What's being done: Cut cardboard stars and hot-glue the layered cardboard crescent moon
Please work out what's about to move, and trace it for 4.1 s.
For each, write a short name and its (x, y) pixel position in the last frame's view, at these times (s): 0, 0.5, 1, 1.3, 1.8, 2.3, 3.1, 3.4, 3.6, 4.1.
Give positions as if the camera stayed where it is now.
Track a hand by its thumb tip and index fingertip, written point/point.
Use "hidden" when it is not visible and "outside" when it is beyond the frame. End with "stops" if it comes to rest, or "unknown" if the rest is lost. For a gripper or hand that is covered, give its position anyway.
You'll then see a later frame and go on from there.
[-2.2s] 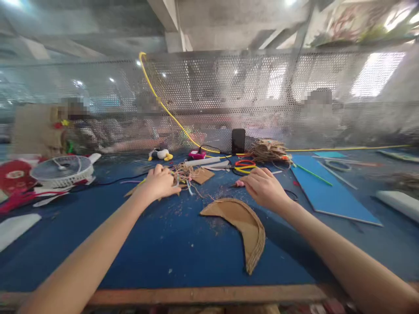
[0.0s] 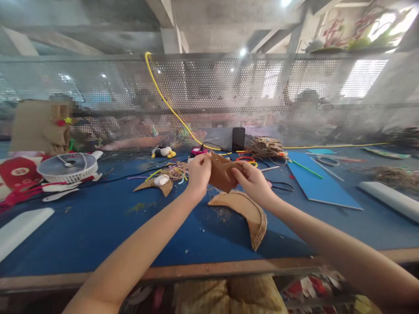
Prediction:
brown cardboard star: (219, 169) (228, 169) (229, 173) (228, 174) (225, 178) (222, 178) (222, 179) (223, 181) (224, 181) (225, 186)
rectangular cardboard piece: (223, 174) (229, 175) (226, 174) (226, 173) (222, 178) (221, 178) (220, 178) (222, 181) (222, 181) (224, 186)
left hand: (211, 153)/(214, 163) (215, 159)/(217, 162) (224, 181)/(224, 175) (224, 180)/(225, 176) (226, 182)/(226, 178) (221, 178)/(223, 178) (223, 180)/(225, 176) (225, 183)/(226, 176) (226, 183)/(226, 177) (230, 189)/(228, 179)
right hand: (232, 169)/(229, 166) (235, 170)/(236, 162) (236, 175)/(239, 165) (234, 178)/(241, 162) (232, 183)/(234, 166) (235, 180)/(232, 178) (232, 180)/(229, 183) (231, 182)/(234, 190) (232, 181)/(236, 191) (229, 189)/(224, 183)

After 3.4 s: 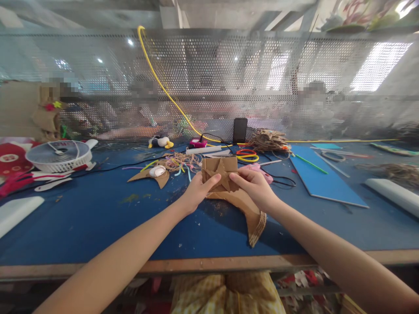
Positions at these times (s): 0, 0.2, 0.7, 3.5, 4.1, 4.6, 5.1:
brown cardboard star: (221, 174) (222, 174) (223, 179) (215, 182) (212, 197) (220, 204) (220, 207)
rectangular cardboard piece: (220, 174) (220, 174) (222, 179) (215, 181) (211, 197) (219, 203) (219, 206)
yellow and red handled scissors: hidden hidden hidden (297, 266) (267, 271) (269, 274) (271, 278)
left hand: (223, 176)/(224, 168) (224, 176)/(224, 170) (228, 183)/(226, 172) (221, 184)/(220, 169) (218, 198)/(219, 192) (227, 204)/(228, 199) (226, 208)/(226, 198)
right hand: (229, 175)/(232, 184) (231, 174)/(234, 185) (227, 183)/(222, 176) outside/(282, 262) outside/(256, 280) outside/(259, 270) outside/(263, 283)

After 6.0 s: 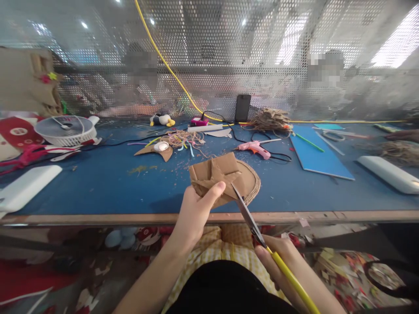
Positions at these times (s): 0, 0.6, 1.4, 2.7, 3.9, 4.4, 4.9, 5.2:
brown cardboard star: (218, 179) (219, 180) (217, 180) (222, 183) (218, 143) (211, 131) (193, 124) (214, 145)
rectangular cardboard piece: (217, 179) (218, 180) (216, 178) (220, 181) (218, 143) (211, 132) (191, 126) (214, 146)
yellow and red handled scissors: (261, 239) (261, 241) (258, 238) (257, 240) (266, 195) (253, 172) (254, 150) (249, 127)
left hand: (225, 181)/(224, 175) (225, 182)/(226, 176) (224, 182)/(224, 175) (230, 186)/(230, 177) (222, 144)/(221, 135) (214, 132)/(213, 128) (195, 127)/(196, 127) (219, 146)/(220, 141)
right hand: (249, 251)/(258, 265) (250, 244)/(265, 268) (248, 245)/(252, 258) (246, 238)/(259, 257) (255, 198)/(272, 217) (240, 174)/(259, 188) (239, 162)/(247, 176) (230, 142)/(239, 142)

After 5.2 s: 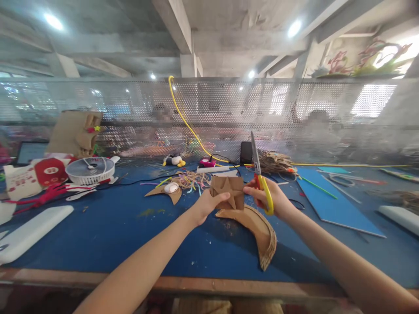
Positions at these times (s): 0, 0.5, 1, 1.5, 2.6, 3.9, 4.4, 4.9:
brown cardboard star: (227, 192) (236, 204) (238, 196) (238, 200) (238, 200) (212, 180) stops
rectangular cardboard piece: (227, 193) (237, 205) (239, 196) (237, 200) (237, 200) (214, 182) stops
yellow and red handled scissors: (259, 176) (254, 190) (263, 187) (260, 188) (260, 189) (265, 210) stops
left hand: (232, 195)/(232, 187) (243, 209)/(243, 199) (241, 203)/(239, 194) (242, 203)/(242, 195) (243, 205)/(241, 195) (213, 181)/(213, 180) (218, 186)/(218, 183) (216, 184)/(217, 182)
right hand: (243, 190)/(251, 189) (240, 208)/(251, 203) (244, 199)/(256, 199) (245, 197)/(254, 197) (245, 197)/(254, 199) (265, 215)/(283, 228) (260, 216)/(282, 226) (263, 218)/(276, 227)

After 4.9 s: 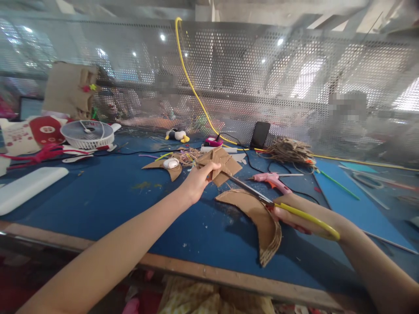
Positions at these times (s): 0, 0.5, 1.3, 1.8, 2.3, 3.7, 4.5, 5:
brown cardboard star: (216, 162) (217, 161) (211, 156) (211, 155) (215, 159) (214, 158) (209, 152) (207, 152)
rectangular cardboard piece: (219, 166) (220, 165) (214, 158) (214, 156) (218, 161) (217, 160) (210, 154) (209, 153)
yellow and red handled scissors: (273, 204) (272, 205) (261, 207) (260, 204) (261, 207) (258, 205) (257, 199) (262, 196)
left hand: (220, 165)/(222, 163) (222, 167)/(222, 159) (213, 158)/(214, 152) (213, 158)/(213, 148) (218, 163)/(219, 157) (216, 160)/(215, 150) (211, 154)/(208, 152) (209, 152)/(208, 149)
right hand: (271, 212)/(283, 222) (269, 210)/(284, 221) (250, 215)/(273, 222) (251, 213)/(271, 213) (253, 215)/(271, 221) (250, 209)/(270, 216) (253, 202)/(269, 208) (251, 209)/(268, 206)

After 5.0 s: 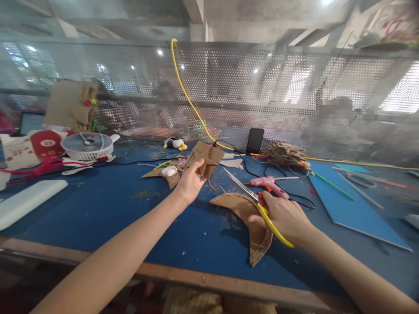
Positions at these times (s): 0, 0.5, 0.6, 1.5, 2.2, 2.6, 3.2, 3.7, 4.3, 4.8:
rectangular cardboard piece: (206, 160) (207, 163) (207, 163) (209, 167) (209, 167) (210, 167) (208, 166) (210, 166) (208, 165) (213, 166)
yellow and red handled scissors: (258, 201) (256, 208) (257, 207) (260, 210) (259, 210) (257, 209) (260, 209) stops
left hand: (205, 160)/(204, 156) (206, 162)/(206, 154) (205, 163)/(206, 155) (207, 166)/(208, 160) (209, 166)/(208, 157) (208, 166)/(209, 159) (208, 164)/(209, 159) (210, 165)/(208, 157) (207, 162)/(206, 155) (213, 166)/(210, 157)
right hand: (249, 213)/(264, 210) (247, 220)/(266, 219) (247, 220)/(268, 219) (256, 227)/(270, 222) (253, 218)/(272, 224) (254, 224)/(268, 224) (261, 230)/(266, 225) (262, 231)/(268, 225) (265, 234)/(270, 225) (266, 234)/(272, 227)

